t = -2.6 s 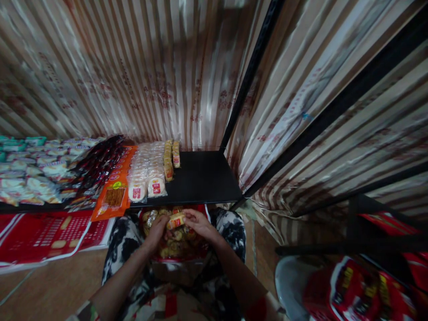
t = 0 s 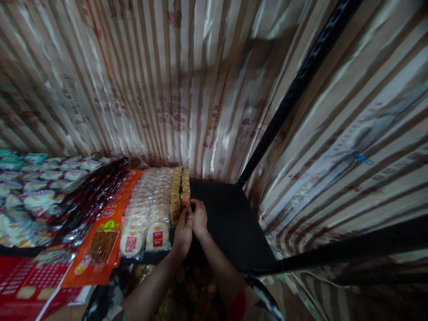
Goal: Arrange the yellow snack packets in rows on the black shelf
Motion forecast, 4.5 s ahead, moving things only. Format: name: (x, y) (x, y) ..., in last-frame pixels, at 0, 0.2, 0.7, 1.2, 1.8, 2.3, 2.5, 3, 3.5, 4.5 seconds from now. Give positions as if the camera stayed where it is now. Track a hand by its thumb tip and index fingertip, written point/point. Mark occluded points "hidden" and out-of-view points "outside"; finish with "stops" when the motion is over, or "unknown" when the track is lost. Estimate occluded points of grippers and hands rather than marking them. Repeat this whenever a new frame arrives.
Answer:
yellow snack packet: hidden hidden hidden hidden hidden hidden hidden (172, 311) (176, 308) (182, 305)
left hand: (190, 216)/(188, 208) (189, 215)/(189, 207) (188, 213)/(190, 205) (188, 212)/(190, 205) (185, 270)/(193, 266) outside/(160, 302) outside/(162, 308) (165, 309)/(163, 309) (168, 306)/(164, 298) outside/(171, 296)
right hand: (190, 206)/(190, 201) (191, 200)/(190, 193) (191, 195)/(188, 192) (190, 191)/(185, 188) (194, 250)/(190, 242) outside/(177, 303) outside/(179, 312) (188, 309)/(182, 301) unknown

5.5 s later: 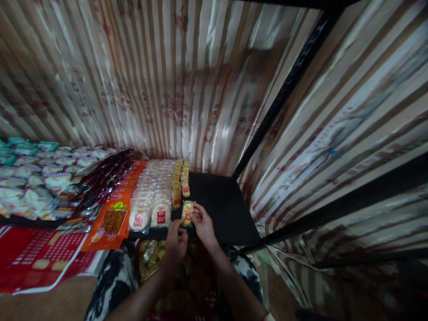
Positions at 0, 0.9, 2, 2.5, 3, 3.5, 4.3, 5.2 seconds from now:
yellow snack packet: (188, 214) (187, 194) (185, 197) (185, 197) (185, 197) (185, 197) (185, 197) hidden
yellow snack packet: hidden hidden hidden (171, 290) (180, 280) (182, 265) (193, 228) (186, 202)
left hand: (182, 231)/(184, 221) (187, 213)/(189, 203) (166, 301)/(170, 290) (163, 297)/(168, 287) (166, 290)/(174, 267) (176, 270)/(178, 255) (189, 238)/(186, 236) (185, 219)/(187, 209)
right hand: (190, 214)/(193, 206) (188, 197)/(189, 188) (180, 299)/(175, 297) (179, 300)/(174, 285) (183, 295)/(181, 269) (193, 269)/(188, 267) (196, 229)/(197, 221) (188, 204)/(191, 194)

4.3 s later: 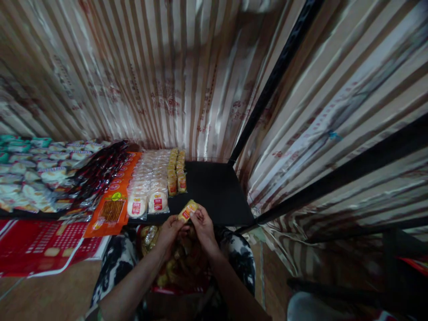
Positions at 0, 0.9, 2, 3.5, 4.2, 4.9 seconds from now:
yellow snack packet: (189, 211) (182, 188) (181, 186) (180, 181) stops
left hand: (185, 221)/(183, 219) (181, 205)/(183, 196) (182, 202)/(182, 192) (186, 198)/(183, 187) stops
right hand: (191, 212)/(192, 206) (184, 191)/(187, 181) (183, 187)/(184, 180) (181, 169)/(181, 162) (180, 164)/(179, 158) (177, 160)/(178, 156)

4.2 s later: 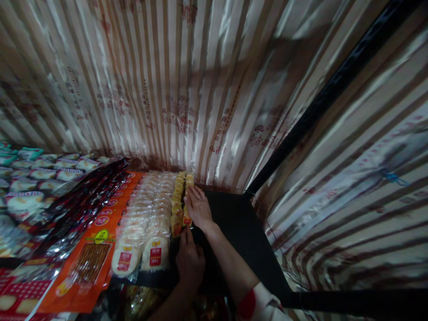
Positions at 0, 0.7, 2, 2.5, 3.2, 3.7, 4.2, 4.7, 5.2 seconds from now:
left hand: (193, 246)/(188, 227) (193, 244)/(189, 227) (193, 244)/(188, 228) (192, 244)/(190, 226) (193, 246)/(191, 227) (199, 312)/(208, 299) outside outside outside
right hand: (187, 197)/(186, 188) (184, 191)/(185, 184) (204, 193)/(196, 186) (196, 193)/(187, 187) unknown

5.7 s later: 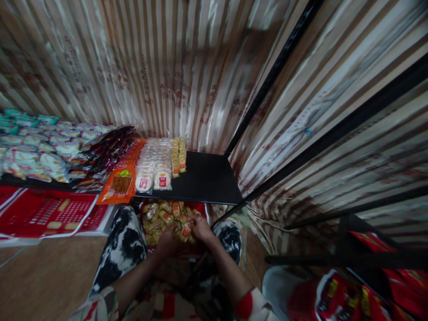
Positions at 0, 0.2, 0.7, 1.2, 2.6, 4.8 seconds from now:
yellow snack packet: (185, 232) (187, 229) (182, 209) (185, 189) (183, 170) (183, 170)
left hand: (177, 236)/(179, 228) (182, 235)/(184, 233) (179, 217)/(180, 215) (184, 198)/(182, 189) (186, 182)/(184, 174) (168, 222)/(172, 219)
right hand: (193, 225)/(187, 222) (192, 221)/(185, 219) (183, 218)/(183, 210) (188, 194)/(187, 188) (187, 175)/(186, 167) (176, 220)/(172, 221)

